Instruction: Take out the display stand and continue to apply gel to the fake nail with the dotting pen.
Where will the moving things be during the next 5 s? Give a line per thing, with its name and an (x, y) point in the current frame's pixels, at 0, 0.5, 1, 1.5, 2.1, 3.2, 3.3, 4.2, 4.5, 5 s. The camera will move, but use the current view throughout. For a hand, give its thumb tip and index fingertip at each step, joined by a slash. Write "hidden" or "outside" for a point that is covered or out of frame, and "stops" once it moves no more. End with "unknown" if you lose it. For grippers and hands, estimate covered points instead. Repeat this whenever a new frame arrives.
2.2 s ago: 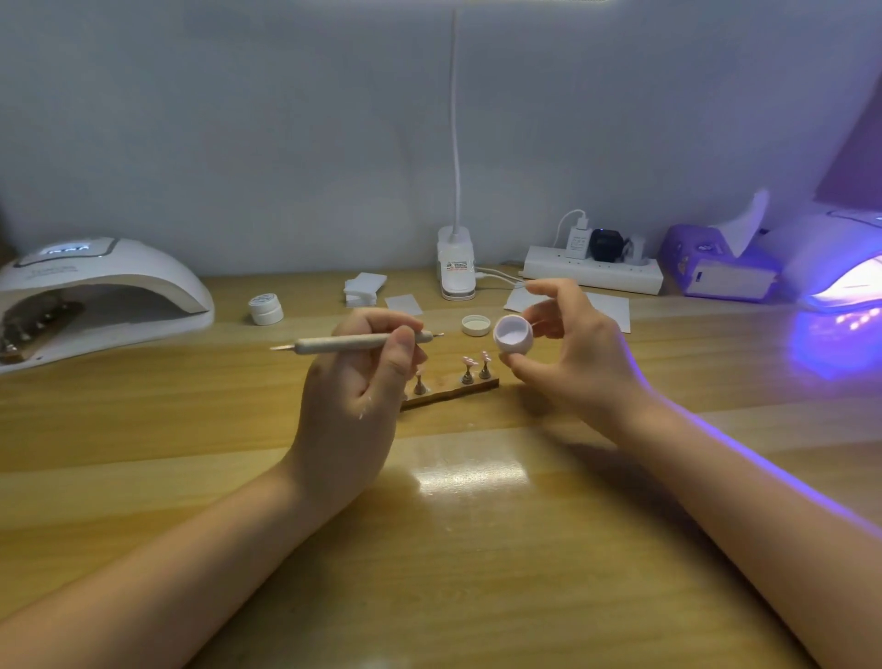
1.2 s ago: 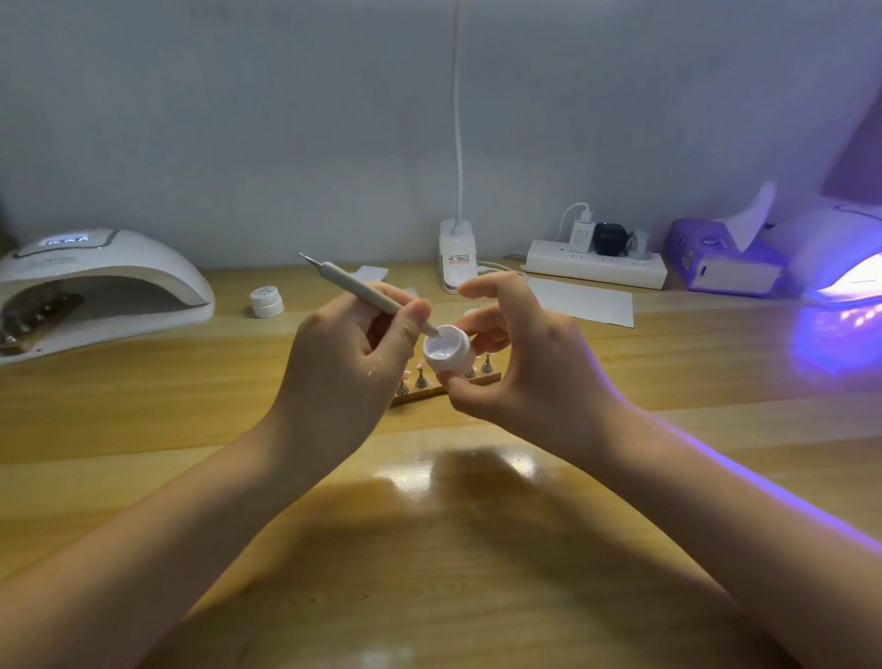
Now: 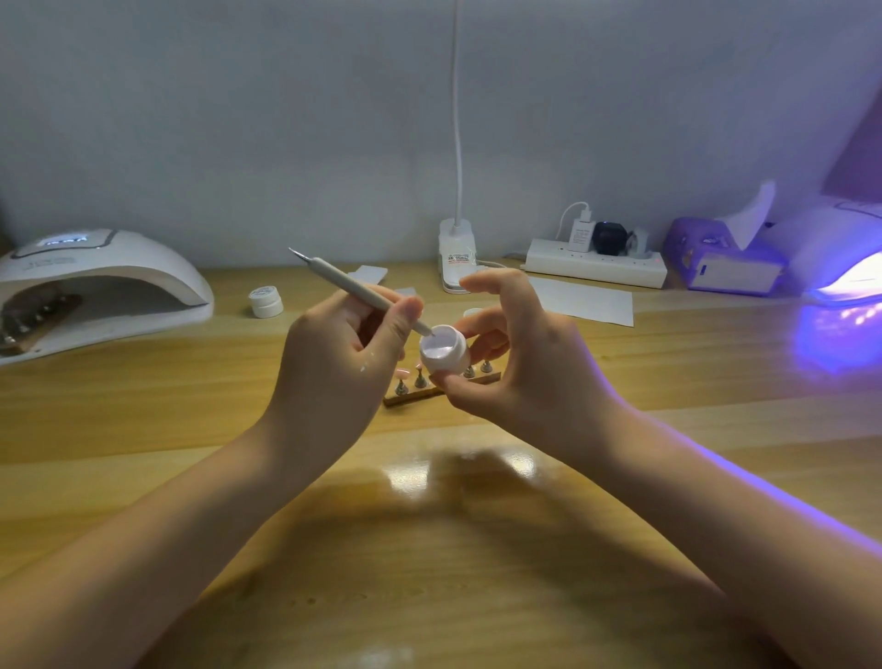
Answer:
white double-ended dotting pen: (365, 294) (333, 277) (324, 284) (309, 308) (327, 336) (353, 355) (351, 354) (347, 351) (357, 353) (348, 344)
open white gel jar: (444, 349) (448, 345) (447, 343) (521, 318) (541, 349) stops
pink fake nail on metal holder: (420, 375) (420, 375) (420, 375) (420, 375) (420, 375) (451, 368) (451, 372) (458, 373) (460, 374) (457, 362)
left hand: (418, 293)/(419, 308) (376, 265)/(404, 288) (360, 280)/(391, 278) (340, 297)/(367, 292) (361, 322)/(384, 318) (387, 341)/(405, 336) (387, 341)/(402, 336) (381, 341)/(402, 336) (390, 344)/(415, 342) (397, 336)/(411, 330)
right hand: (428, 379)/(457, 280) (433, 371)/(464, 280) (423, 370)/(470, 281) (501, 327)/(544, 269) (526, 348)/(543, 297) (429, 384)/(423, 372) (440, 385)/(441, 388) (463, 375)/(451, 374) (462, 375)/(453, 375) (456, 365)/(452, 362)

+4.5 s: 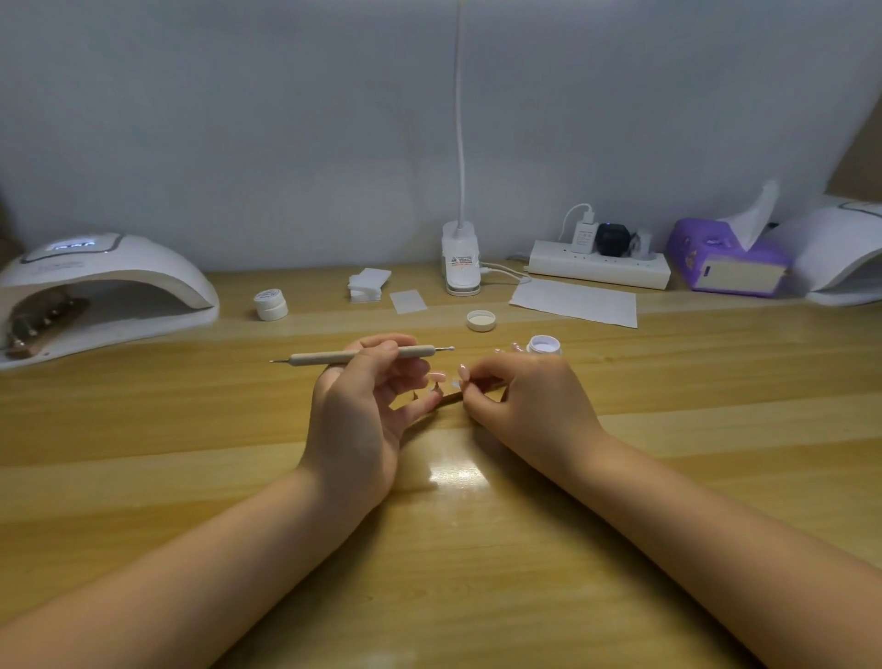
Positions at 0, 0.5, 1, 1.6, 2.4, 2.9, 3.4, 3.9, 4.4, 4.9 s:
left hand: (395, 347)/(420, 345) (402, 338)/(416, 332) (418, 346)/(433, 344) (421, 349)/(434, 348) (419, 349)/(433, 346) (420, 350)/(434, 346) (420, 354)/(433, 349) (419, 343)/(430, 341) (423, 350)/(435, 348) (424, 350)/(437, 348)
right hand: (467, 377)/(457, 377) (460, 367)/(456, 364) (460, 368)/(454, 358) stops

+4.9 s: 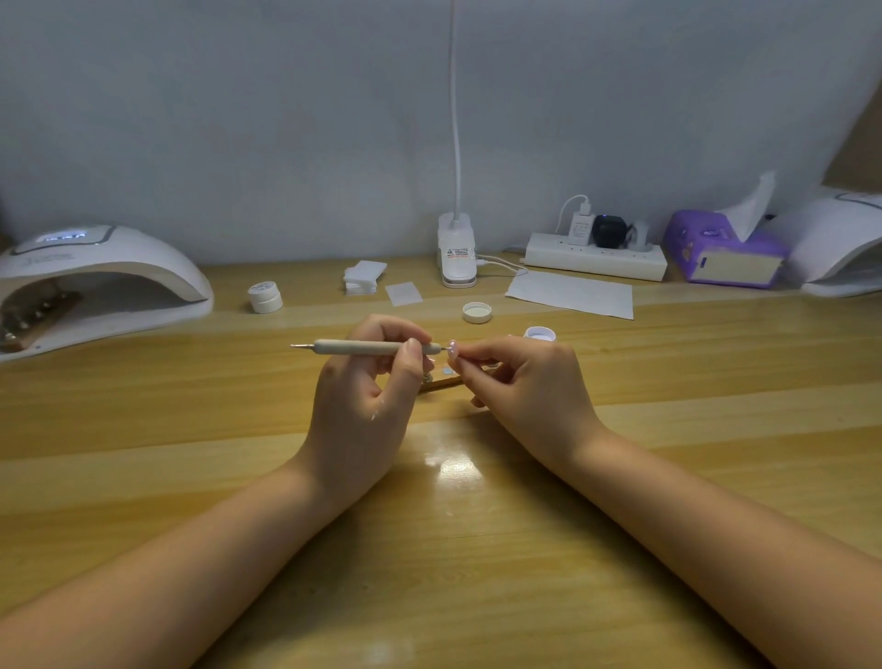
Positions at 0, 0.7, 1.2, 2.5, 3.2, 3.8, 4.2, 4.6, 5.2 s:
left hand: (418, 340)/(431, 338) (408, 327)/(419, 323) (423, 346)/(435, 343) (419, 344)/(432, 341) (421, 339)/(434, 337) stops

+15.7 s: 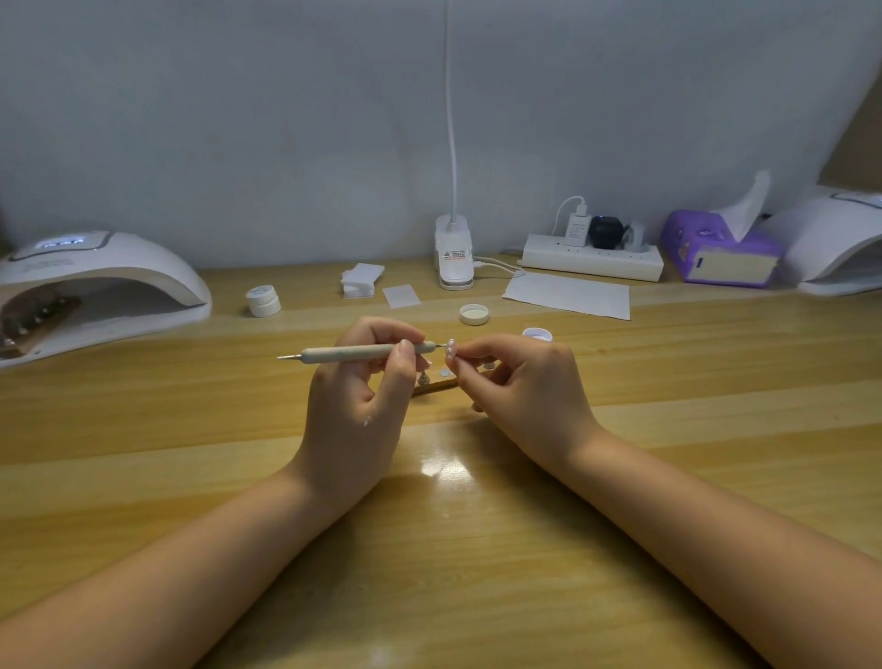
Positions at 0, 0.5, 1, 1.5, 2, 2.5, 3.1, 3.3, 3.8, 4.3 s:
white double-ended dotting pen: (362, 352) (341, 337) (347, 339) (346, 341) (344, 340) (303, 266) (356, 264) (359, 268) (367, 274) (360, 274)
open white gel jar: (537, 335) (537, 335) (537, 335) (537, 335) (534, 343) (475, 308) (439, 327) (438, 328) (442, 325) (448, 322)
pink fake nail on metal holder: (451, 350) (446, 350) (447, 363) stops
left hand: (411, 340)/(423, 336) (378, 323)/(395, 318) (385, 326)/(401, 320) (384, 327)/(403, 323) (377, 328)/(399, 325) (368, 261)/(384, 259) (412, 275)/(420, 290) stops
right hand: (454, 363)/(447, 349) (444, 358)/(447, 359) (450, 360)/(449, 364) (532, 316)/(553, 262) (523, 355)/(551, 289) (464, 341)/(486, 243) (431, 363)/(456, 237) (431, 366)/(453, 237) (428, 363)/(460, 232) (434, 362)/(466, 237)

